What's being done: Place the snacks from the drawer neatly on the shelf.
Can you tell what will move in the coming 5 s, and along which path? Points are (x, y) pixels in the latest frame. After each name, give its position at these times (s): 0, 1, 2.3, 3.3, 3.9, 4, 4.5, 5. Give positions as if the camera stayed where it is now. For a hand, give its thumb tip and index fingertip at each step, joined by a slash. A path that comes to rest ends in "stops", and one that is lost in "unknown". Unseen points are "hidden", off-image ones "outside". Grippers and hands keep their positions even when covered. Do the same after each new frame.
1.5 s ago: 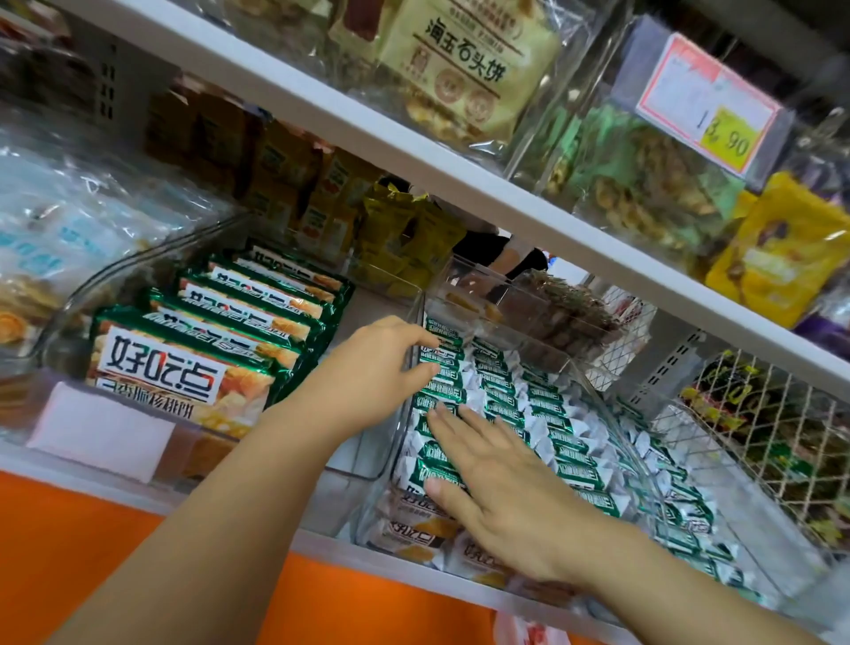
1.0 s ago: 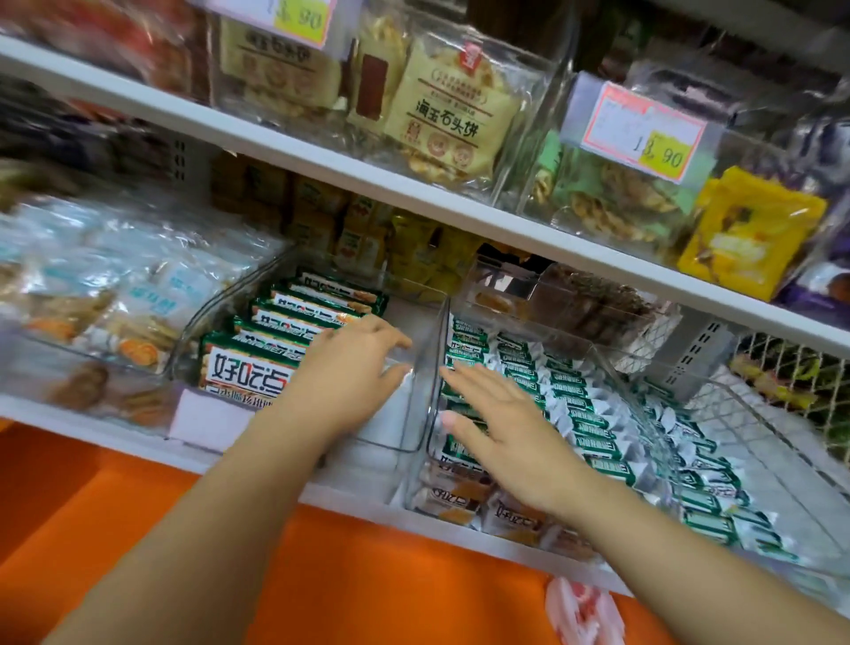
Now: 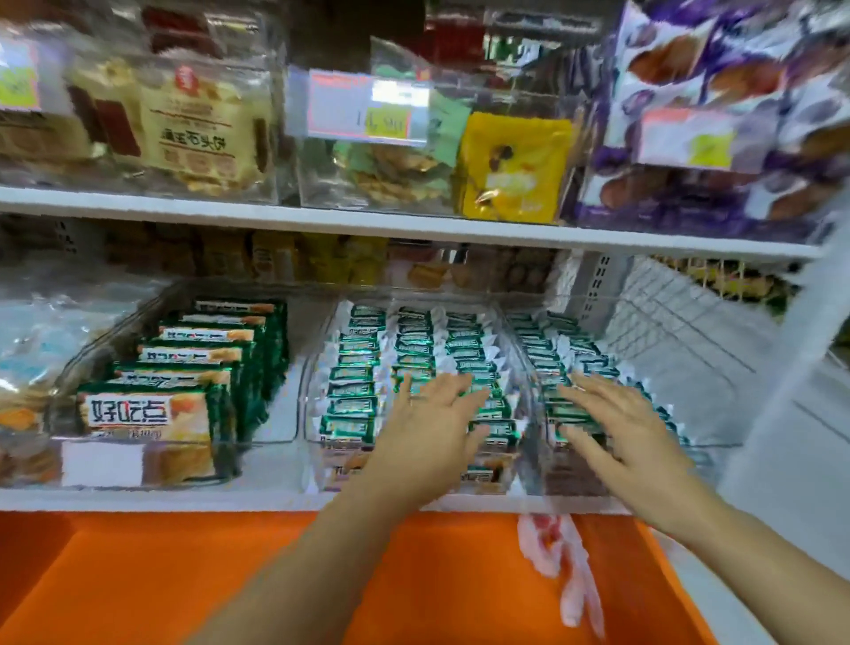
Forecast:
bunch of green and white biscuit packets: (594, 372) (594, 372) (605, 387) (605, 395) (596, 386) stops
left hand: (485, 416)/(488, 377) (599, 438)/(566, 371) (640, 376)/(607, 335) (601, 360)/(587, 339) (572, 330)/(566, 323) (570, 331)/(564, 323) (560, 319)/(562, 321) (563, 324)/(569, 308)
right hand: (559, 425)/(547, 385) (651, 446)/(631, 423) (606, 409)/(619, 333) (616, 409)/(621, 331) (599, 408)/(594, 343) (600, 409)/(594, 344) (595, 402)/(593, 340) (604, 403)/(594, 343)

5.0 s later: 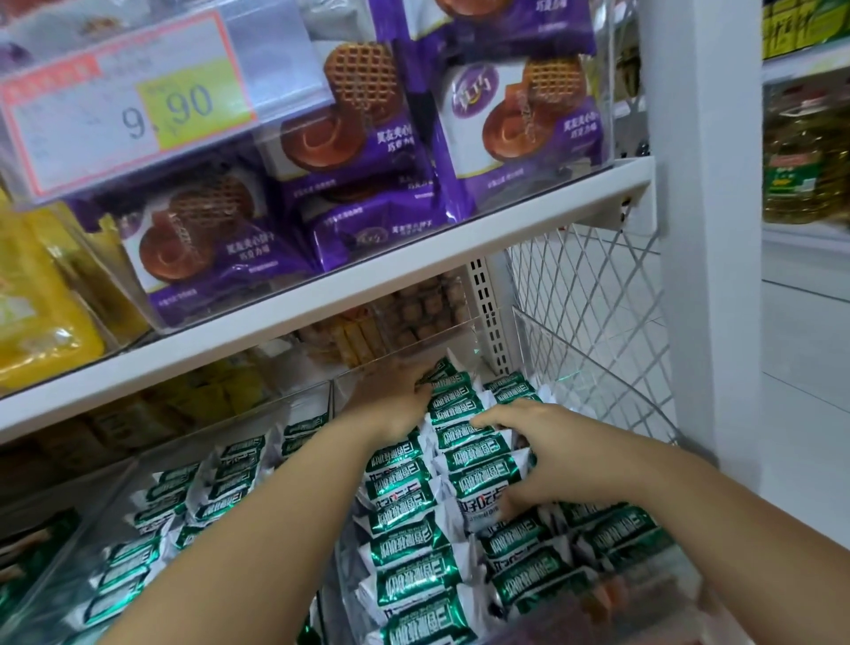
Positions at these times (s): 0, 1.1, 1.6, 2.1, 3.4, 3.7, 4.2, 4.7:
left hand: (432, 380)/(440, 350) (450, 375)/(459, 352) (442, 385)/(447, 372) (445, 404)/(450, 399) (456, 386)/(456, 357) (455, 396)/(443, 365) (451, 372)/(460, 342) (432, 384)/(480, 343)
right hand: (488, 509)/(457, 407) (485, 501)/(460, 403) (487, 499)/(461, 401) (483, 489)/(464, 396) stops

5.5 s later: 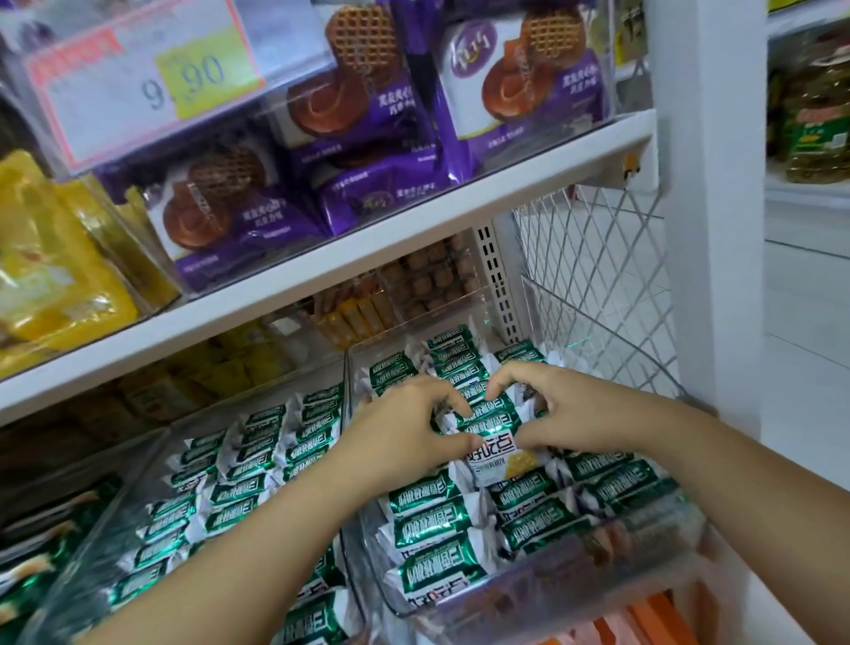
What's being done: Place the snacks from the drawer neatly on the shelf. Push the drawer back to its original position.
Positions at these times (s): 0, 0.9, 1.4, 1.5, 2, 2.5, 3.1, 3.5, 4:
orange drawer: (624, 628) (624, 628) (624, 628) (624, 628) (624, 628) (624, 628) (624, 628) outside outside
left hand: (490, 435)/(475, 413) (407, 379)/(412, 338) (457, 395)/(453, 345) (482, 425)/(461, 376) (451, 424)/(458, 374) (417, 607)/(429, 539) outside outside outside
right hand: (511, 437)/(481, 402) (480, 438)/(460, 362) (490, 430)/(465, 348) (503, 430)/(476, 357) (499, 414)/(488, 381) (436, 542)/(412, 483) outside outside outside

